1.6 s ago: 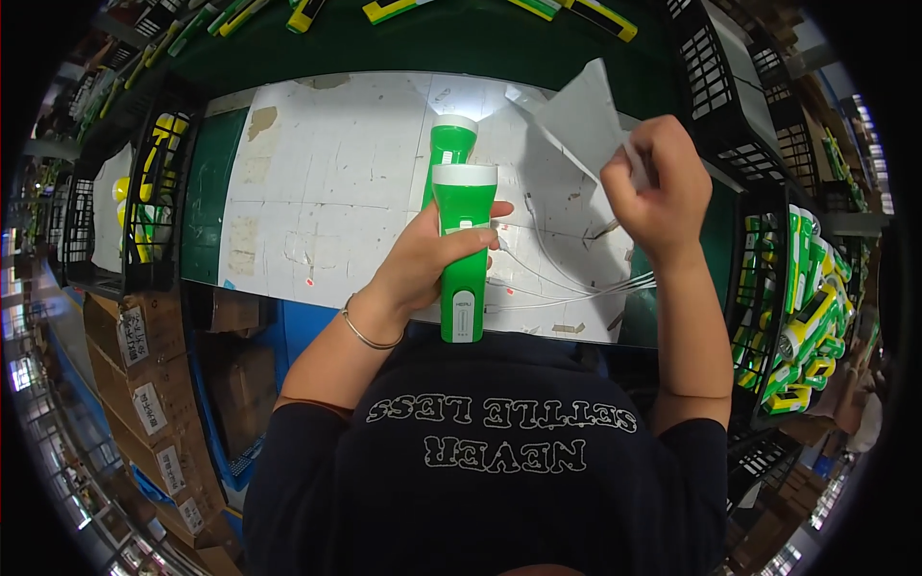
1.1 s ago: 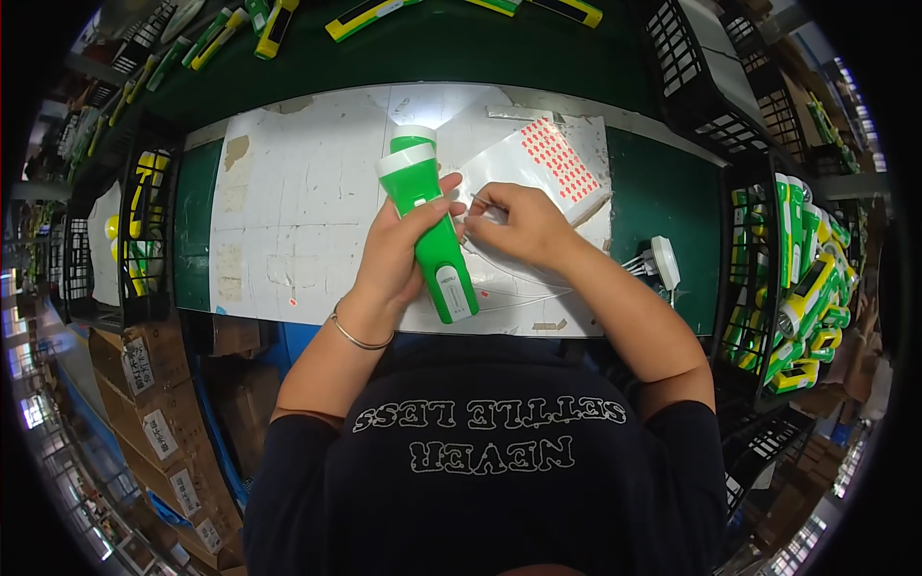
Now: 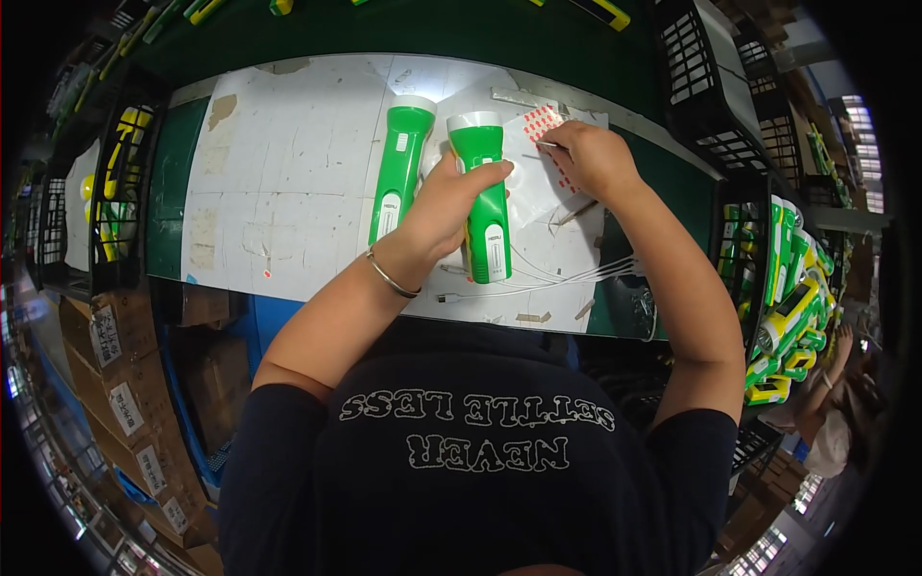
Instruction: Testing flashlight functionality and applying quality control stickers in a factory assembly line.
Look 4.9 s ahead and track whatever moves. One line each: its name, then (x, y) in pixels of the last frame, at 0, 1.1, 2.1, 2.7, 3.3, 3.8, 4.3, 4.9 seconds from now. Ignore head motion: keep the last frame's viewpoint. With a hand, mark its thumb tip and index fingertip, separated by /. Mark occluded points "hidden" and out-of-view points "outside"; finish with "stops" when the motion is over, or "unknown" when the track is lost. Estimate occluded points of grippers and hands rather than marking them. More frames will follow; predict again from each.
green and yellow flashlight: (484, 197) (480, 198) (458, 190) (437, 253) (428, 285) (407, 299) (102, 357) (88, 411)
flat metal blade: (526, 99) (526, 99) (526, 99) (526, 99) (526, 99) (467, 113) hidden hidden
thin metal pick tool: (547, 144) (505, 160) hidden hidden hidden hidden hidden hidden
left hand: (508, 170)/(497, 149) (498, 171)/(496, 154) (477, 162)/(477, 125) (451, 199)/(477, 185) (462, 245)/(464, 219) (444, 282)/(440, 249) (92, 357)/(95, 340) (88, 391)/(86, 404)
right hand: (551, 145)/(547, 140) (510, 165)/(518, 148) (543, 170)/(537, 137) (526, 96)/(524, 84) (516, 99)/(518, 90) (502, 102)/(509, 92) (515, 112)/(522, 99) (523, 91)/(523, 81)

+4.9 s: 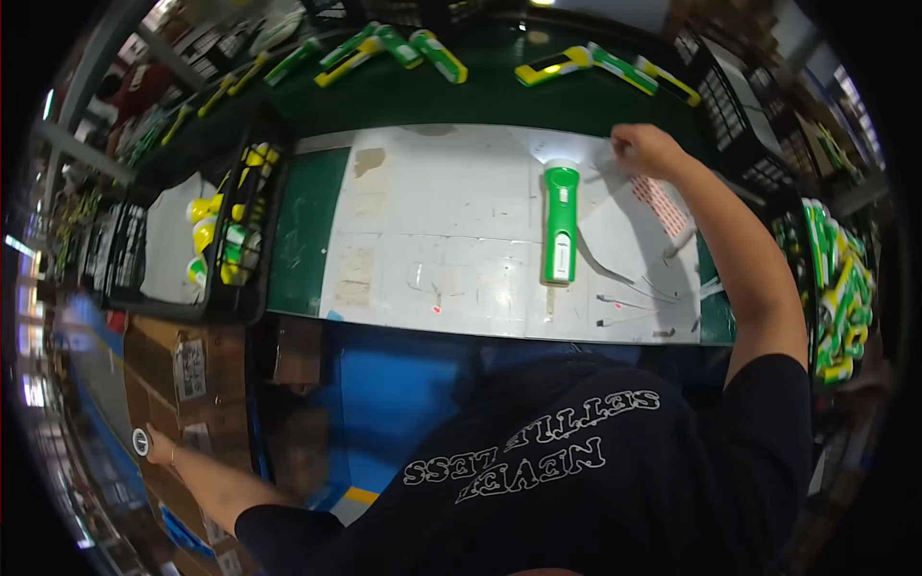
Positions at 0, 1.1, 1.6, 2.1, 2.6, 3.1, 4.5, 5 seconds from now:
green and yellow flashlight: (559, 222) (559, 222) (558, 208) (600, 198) (636, 226) (649, 229) (637, 276) (636, 264)
green and yellow flashlight: (622, 68) (622, 68) (646, 62) (696, 89) stops
left hand: (146, 422)/(141, 434) (170, 365)/(153, 367) (571, 224)/(546, 180) (596, 177)/(600, 175) (620, 188)/(643, 202) (650, 198)/(650, 204) (576, 308)/(578, 277) (578, 297)/(589, 256)
right hand: (623, 160)/(621, 151) (653, 114)/(658, 106) (647, 92)/(653, 80) (634, 297)/(629, 262) (617, 263)/(617, 259) (675, 265)/(682, 263) (687, 298)/(676, 242) (691, 284)/(680, 225)

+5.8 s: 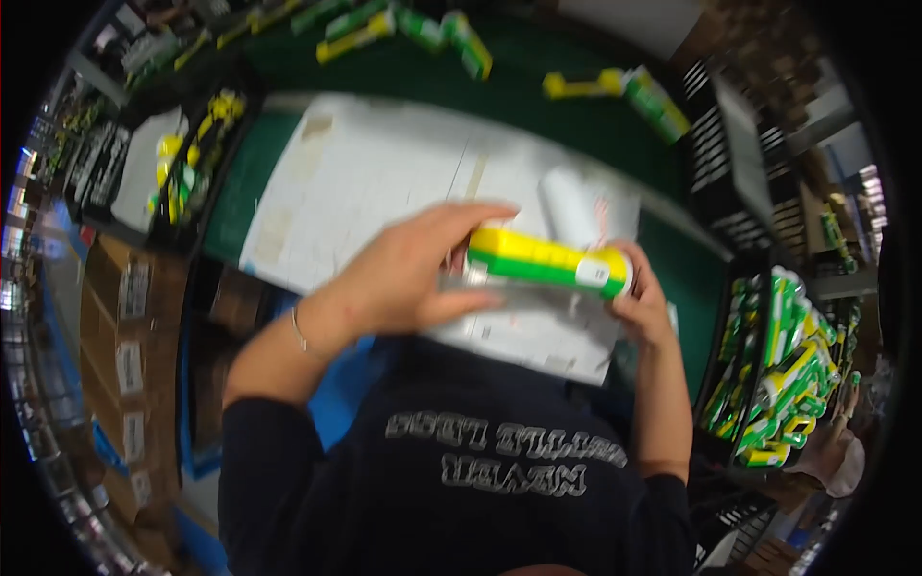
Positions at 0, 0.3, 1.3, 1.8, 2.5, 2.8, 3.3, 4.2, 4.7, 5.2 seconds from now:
green and yellow flashlight: (655, 105) (655, 105) (655, 105) (655, 105) (643, 146) (579, 211) (540, 264) (532, 244) (531, 247) (512, 243)
thin metal pick tool: hidden hidden hidden hidden hidden hidden hidden (545, 304) (543, 298) (571, 280)
left hand: (482, 299)/(502, 219) (481, 290)/(491, 223) (466, 242)/(475, 199) (457, 243)/(467, 204) (514, 250)/(525, 223) (572, 167)/(586, 184) (555, 218)/(569, 241) (538, 197)/(557, 211) (535, 203)/(554, 215) (500, 184)/(537, 216)

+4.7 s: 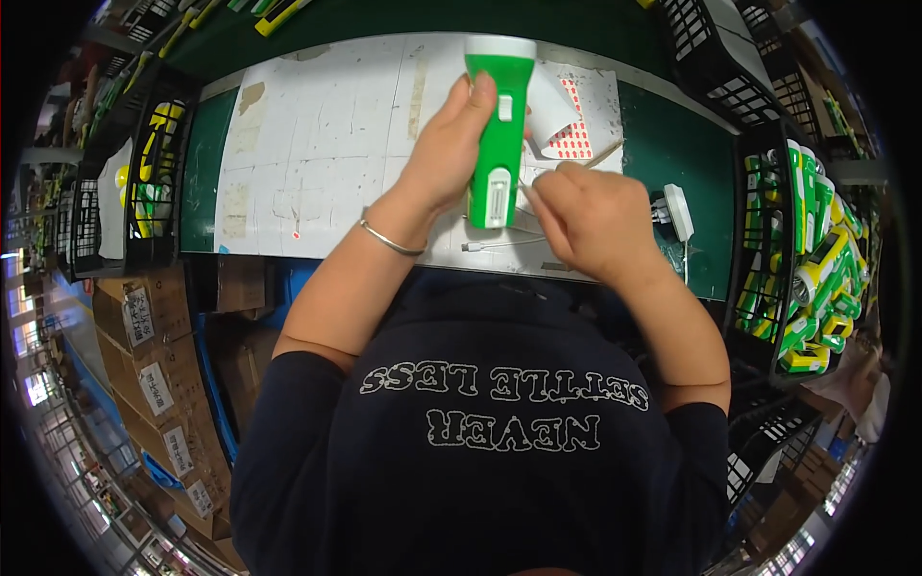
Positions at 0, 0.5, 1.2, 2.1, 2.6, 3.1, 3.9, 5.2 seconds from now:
green and yellow flashlight: (497, 132) (475, 131) (475, 164) (468, 187) (440, 159) (511, 156) (432, 118) (462, 135)
white multi-head charging cable: (521, 238) (521, 238) (521, 238) (521, 238) (530, 222) (562, 213) (533, 218) (543, 228)
thin metal pick tool: (523, 187) (553, 161) (592, 128) hidden hidden hidden hidden hidden
left hand: (480, 77)/(515, 90) (435, 69)/(497, 97) (487, 120)/(514, 134) (423, 225)/(435, 178) (426, 220)/(450, 148) (495, 223)/(484, 142) (439, 142)/(420, 107) (455, 172)/(438, 119)
right hand: (533, 200)/(553, 206) (505, 294)/(534, 286) (565, 130)/(576, 155) (528, 214)/(518, 146) (498, 183)/(505, 179) (545, 170)/(544, 180) (529, 195)/(541, 211) (530, 203)/(531, 207)

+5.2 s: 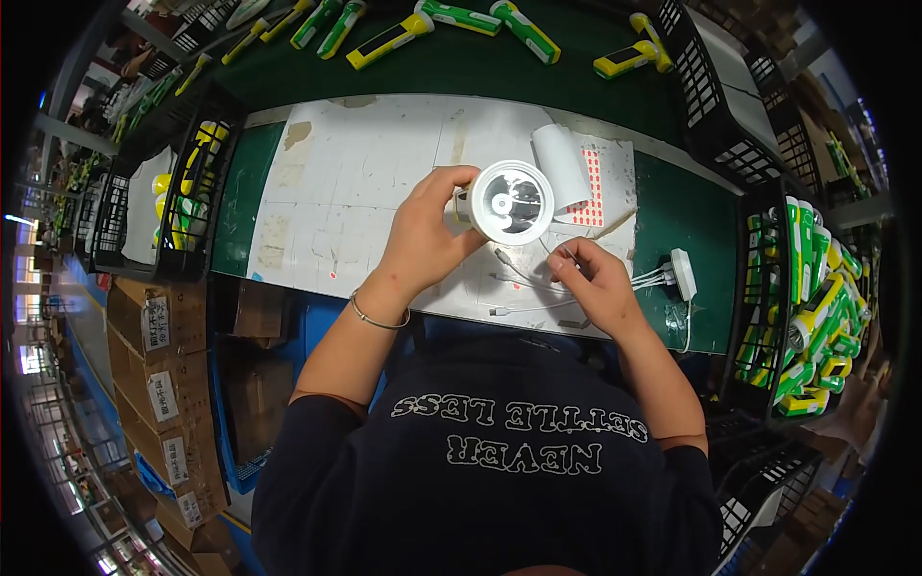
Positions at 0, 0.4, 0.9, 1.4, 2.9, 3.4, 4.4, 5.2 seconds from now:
green and yellow flashlight: (504, 203) (468, 171) (146, 148) (156, 191) (160, 183) stops
green and yellow flashlight: (628, 59) (628, 59) (628, 59) (594, 30) (571, 158) (544, 229) (549, 225) (528, 244)
left hand: (490, 232)/(479, 183) (490, 236)/(470, 175) (169, 146)/(162, 158) (165, 190)/(155, 206) (559, 127)/(585, 147) (544, 184)/(576, 201) (531, 168)/(567, 201) (558, 248)/(551, 220)
right hand: (552, 263)/(553, 267) (551, 259)/(553, 263) (601, 178)/(599, 184) (590, 59)/(604, 37) (564, 245)/(575, 180) (580, 274)/(598, 230) (557, 272)/(568, 273) (587, 237)/(595, 210)

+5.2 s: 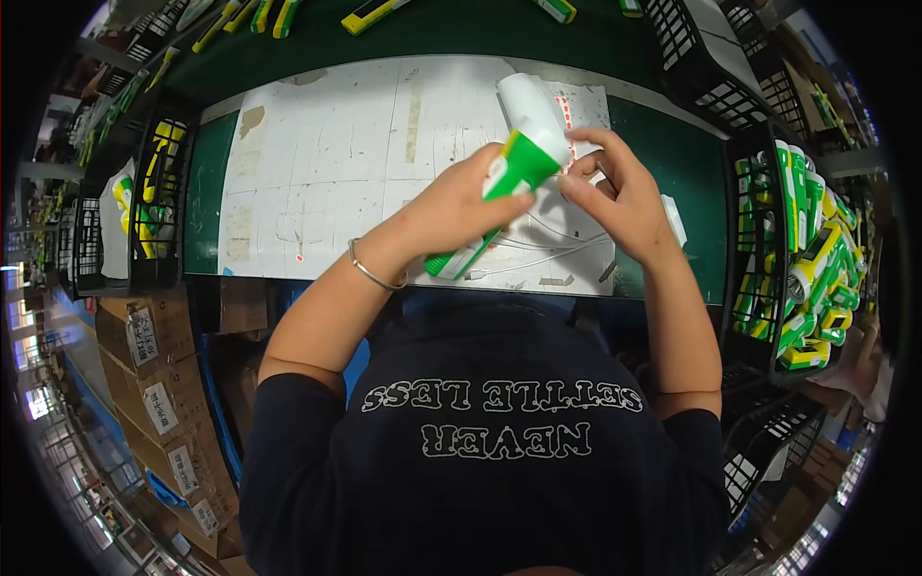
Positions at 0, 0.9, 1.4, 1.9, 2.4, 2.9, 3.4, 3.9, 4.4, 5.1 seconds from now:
green and yellow flashlight: (497, 199) (482, 210) (493, 219) (501, 220) (531, 189) (515, 170) (505, 174) (445, 157) (417, 134) (452, 111)
thin metal pick tool: hidden hidden hidden hidden (637, 155) (586, 194) (588, 192) hidden hidden (530, 161)
left hand: (530, 201)/(521, 172) (438, 265)/(441, 213) (461, 247)/(456, 233) (459, 253)/(465, 228) (518, 295)/(522, 197) (527, 279)/(509, 158) (521, 275)/(496, 157) (476, 226)/(439, 148) (449, 191)/(424, 133) (475, 150)/(445, 106)
right hand: (562, 187)/(569, 157) (546, 242)/(538, 162) (559, 251)/(551, 168) (568, 252)/(563, 169) (580, 165)/(573, 97) (511, 217)/(518, 139) (521, 221)/(516, 144) (568, 125)/(571, 115) (465, 169)/(458, 160) (547, 171)/(546, 168)

